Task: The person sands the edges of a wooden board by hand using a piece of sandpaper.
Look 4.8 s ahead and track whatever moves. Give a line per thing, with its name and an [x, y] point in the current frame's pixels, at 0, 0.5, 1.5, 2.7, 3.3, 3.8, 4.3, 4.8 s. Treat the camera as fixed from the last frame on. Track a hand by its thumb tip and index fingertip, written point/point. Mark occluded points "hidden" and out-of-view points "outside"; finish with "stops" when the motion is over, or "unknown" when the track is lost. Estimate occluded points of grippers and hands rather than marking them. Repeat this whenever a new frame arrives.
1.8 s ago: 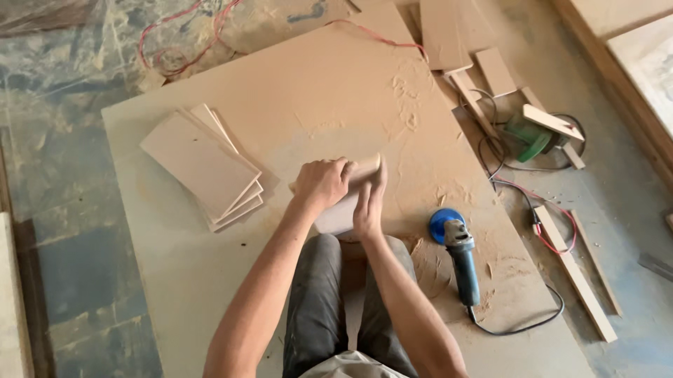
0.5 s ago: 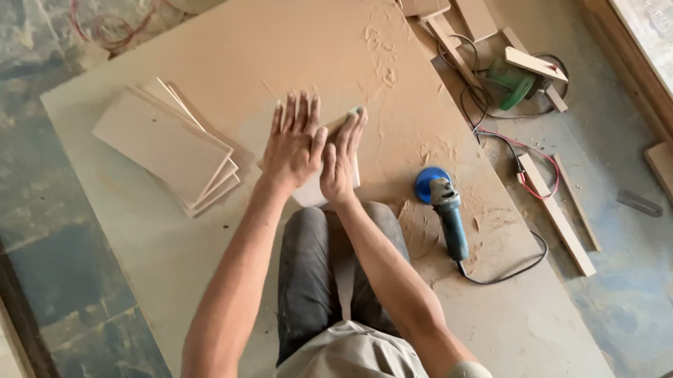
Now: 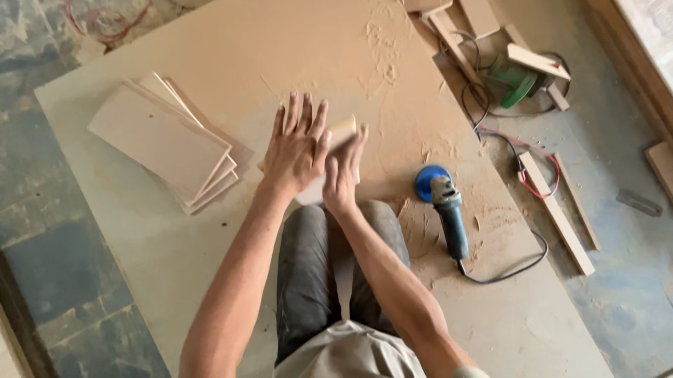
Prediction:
rectangular wooden board: [318, 176] [323, 173] [321, 165] [325, 176] [322, 171] [323, 170] [334, 160] [329, 154]
small piece of sandpaper: hidden hidden [342, 113] [358, 131] [353, 129] [350, 128] [361, 173] hidden
left hand: [328, 134]/[321, 101] [328, 138]/[323, 107] [322, 132]/[317, 103] [325, 148]/[325, 117] [322, 145]/[327, 125] [320, 147]/[325, 126] [320, 140]/[327, 122] [313, 134]/[318, 119]
right hand: [334, 158]/[358, 131] [337, 160]/[360, 132] [352, 144]/[351, 124] [346, 164]/[362, 135] [329, 175]/[355, 150] [343, 170]/[359, 145] [353, 179]/[358, 164] [348, 177]/[353, 162]

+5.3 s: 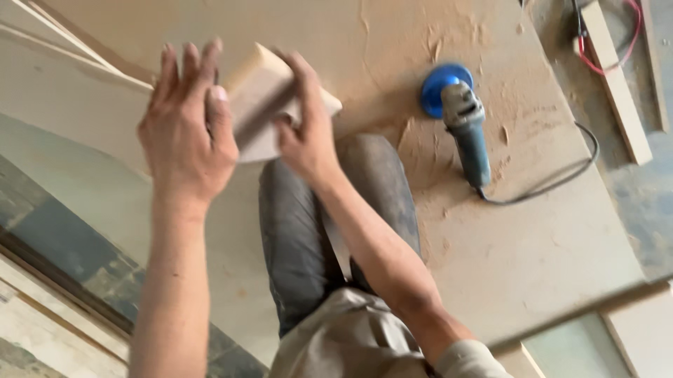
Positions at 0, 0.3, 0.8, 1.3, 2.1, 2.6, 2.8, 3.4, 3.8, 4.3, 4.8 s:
rectangular wooden board: [252, 110] [255, 108] [259, 117] [255, 110] [277, 122] [283, 128] [277, 128] [275, 126] [280, 126] [277, 109] [281, 120]
small piece of sandpaper: hidden hidden hidden hidden [313, 81] [334, 123] [294, 66] [300, 84] [304, 117] [310, 50] [320, 79]
left hand: [217, 89]/[216, 41] [215, 89]/[214, 41] [215, 87]/[220, 52] [228, 90]/[218, 55] [262, 96]/[257, 65] [263, 97]/[261, 79] [260, 99]/[259, 82] [259, 100]/[258, 82] [262, 102]/[261, 85] [266, 104]/[267, 89] [267, 103]/[266, 87]
right hand: [307, 121]/[316, 69] [301, 130]/[318, 71] [299, 136]/[323, 78] [309, 136]/[311, 82] [320, 102]/[319, 68] [330, 113]/[322, 73] [307, 117]/[309, 65] [306, 114]/[306, 73] [304, 136]/[323, 82] [288, 128]/[318, 77] [308, 129]/[332, 70]

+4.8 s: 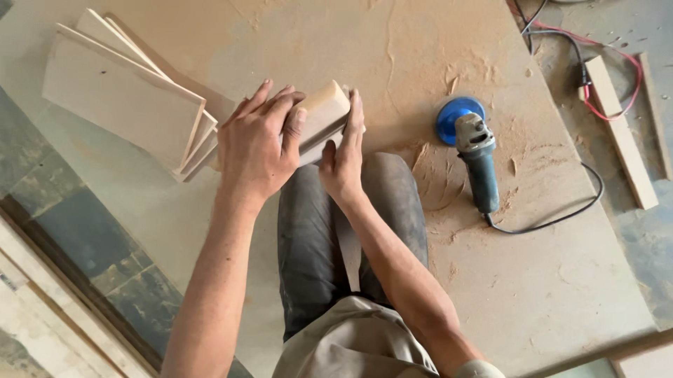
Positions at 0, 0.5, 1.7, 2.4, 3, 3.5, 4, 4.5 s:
rectangular wooden board: [309, 126] [308, 113] [332, 158] [274, 200] [272, 192] [268, 200] [263, 185] [261, 188]
small piece of sandpaper: [346, 94] [333, 60] [369, 171] [375, 168] [308, 192] [326, 206] [301, 181] [308, 188]
left hand: [299, 109]/[299, 97] [298, 109]/[296, 95] [325, 132]/[287, 97] [247, 209]/[273, 196] [291, 197]/[270, 189] [276, 203]/[258, 197] [276, 192]/[253, 185] [277, 194]/[251, 187]
right hand: [330, 138]/[357, 86] [317, 138]/[349, 89] [386, 185]/[379, 153] [390, 187]/[383, 159] [320, 236]/[319, 195] [326, 224]/[322, 184] [309, 237]/[323, 190] [294, 242]/[323, 194]

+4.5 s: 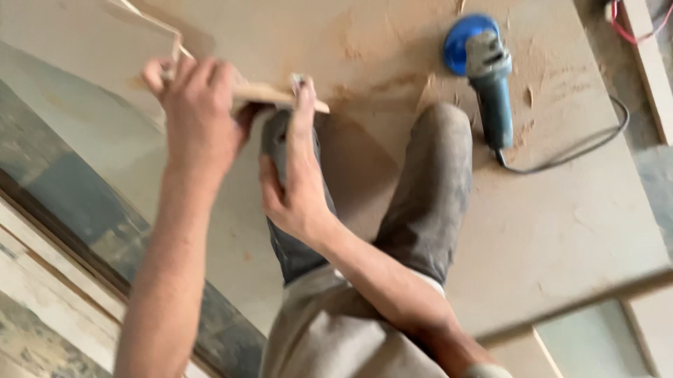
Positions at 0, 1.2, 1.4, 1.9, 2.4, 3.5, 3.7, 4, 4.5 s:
rectangular wooden board: [244, 92] [244, 88] [260, 115] [343, 153] [312, 135] [312, 215] [289, 166] [287, 159] [289, 99]
small piece of sandpaper: [298, 86] [275, 118] [394, 112] hidden hidden hidden [363, 206] [372, 44] [308, 63]
left hand: [264, 102]/[231, 88] [252, 100]/[230, 86] [256, 129]/[251, 118] [312, 243]/[317, 265] [307, 221]/[304, 229] [193, 289]/[205, 249] [177, 215]/[198, 199] [172, 189]/[195, 178] [272, 121]/[246, 107]
right hand: [284, 155]/[315, 90] [327, 148]/[314, 105] [405, 132]/[405, 94] [448, 138]/[436, 117] [410, 110]/[390, 93] [359, 165]/[340, 159] [375, 186]/[368, 190] [379, 92]/[369, 63] [318, 93]/[314, 69]

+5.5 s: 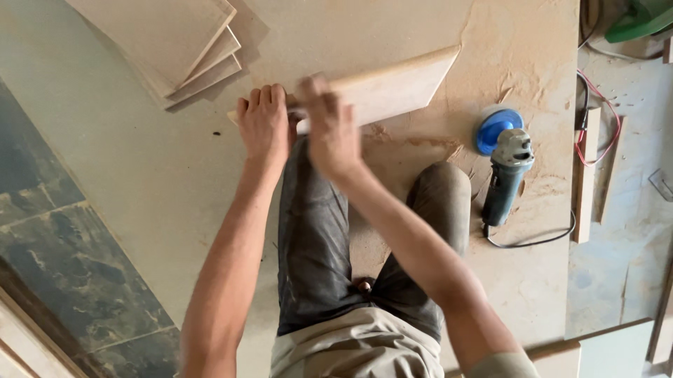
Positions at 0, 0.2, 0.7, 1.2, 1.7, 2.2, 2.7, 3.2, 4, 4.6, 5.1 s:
rectangular wooden board: [357, 97] [339, 100] [342, 102] [335, 101] [336, 97] [328, 99] [333, 102] [338, 100] [336, 101] [341, 103] [343, 105]
small piece of sandpaper: [313, 90] [428, 50] [387, 60] [371, 66] [384, 42] [386, 46] [353, 63] [423, 35] [348, 75] [366, 75] [431, 53]
left hand: [294, 113]/[282, 95] [299, 113]/[281, 92] [304, 115]/[282, 96] [290, 118]/[278, 95] [289, 110]/[275, 88] [291, 107]/[269, 87] [287, 117]/[275, 95] [297, 120]/[277, 107] [301, 123]/[282, 113] [304, 123]/[284, 116] [305, 126]/[285, 118]
right hand: [344, 113]/[323, 79] [395, 91]/[397, 50] [382, 101]/[375, 52] [385, 107]/[382, 59] [381, 100]/[372, 48] [397, 99]/[385, 44] [380, 104]/[366, 53] [407, 87]/[408, 34] [376, 109]/[378, 61] [386, 105]/[386, 57] [405, 104]/[410, 53]

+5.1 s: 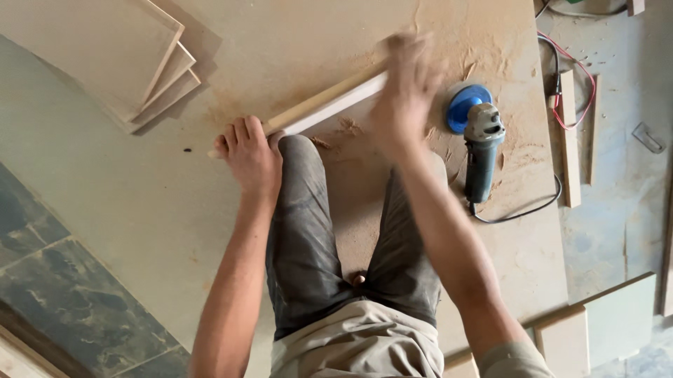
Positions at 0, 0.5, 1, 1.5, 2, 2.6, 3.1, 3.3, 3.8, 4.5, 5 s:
rectangular wooden board: [318, 107] [320, 99] [312, 103] [320, 99] [314, 103] [327, 93] [332, 99] [330, 94] [347, 84] [318, 98] [328, 83]
small piece of sandpaper: [402, 47] [355, 52] [329, 60] [357, 36] [397, 20] [419, 10] [424, 18] [411, 26] [333, 55] [348, 41] outside
left hand: [282, 133]/[259, 127] [276, 120]/[258, 107] [269, 125]/[254, 105] [269, 121]/[255, 98] [272, 123]/[252, 105] [283, 123]/[261, 110] [286, 126]/[263, 115] [286, 127]/[263, 114] [282, 119]/[259, 106] [274, 115]/[252, 99] [278, 115]/[257, 96]
right hand: [380, 102]/[380, 49] [352, 97]/[341, 53] [361, 96]/[346, 48] [384, 83]/[377, 30] [381, 79]/[374, 25] [401, 67]/[407, 16] [405, 64]/[413, 23] [407, 56]/[414, 17] [371, 87]/[360, 38] [360, 92]/[351, 40] [426, 43]/outside

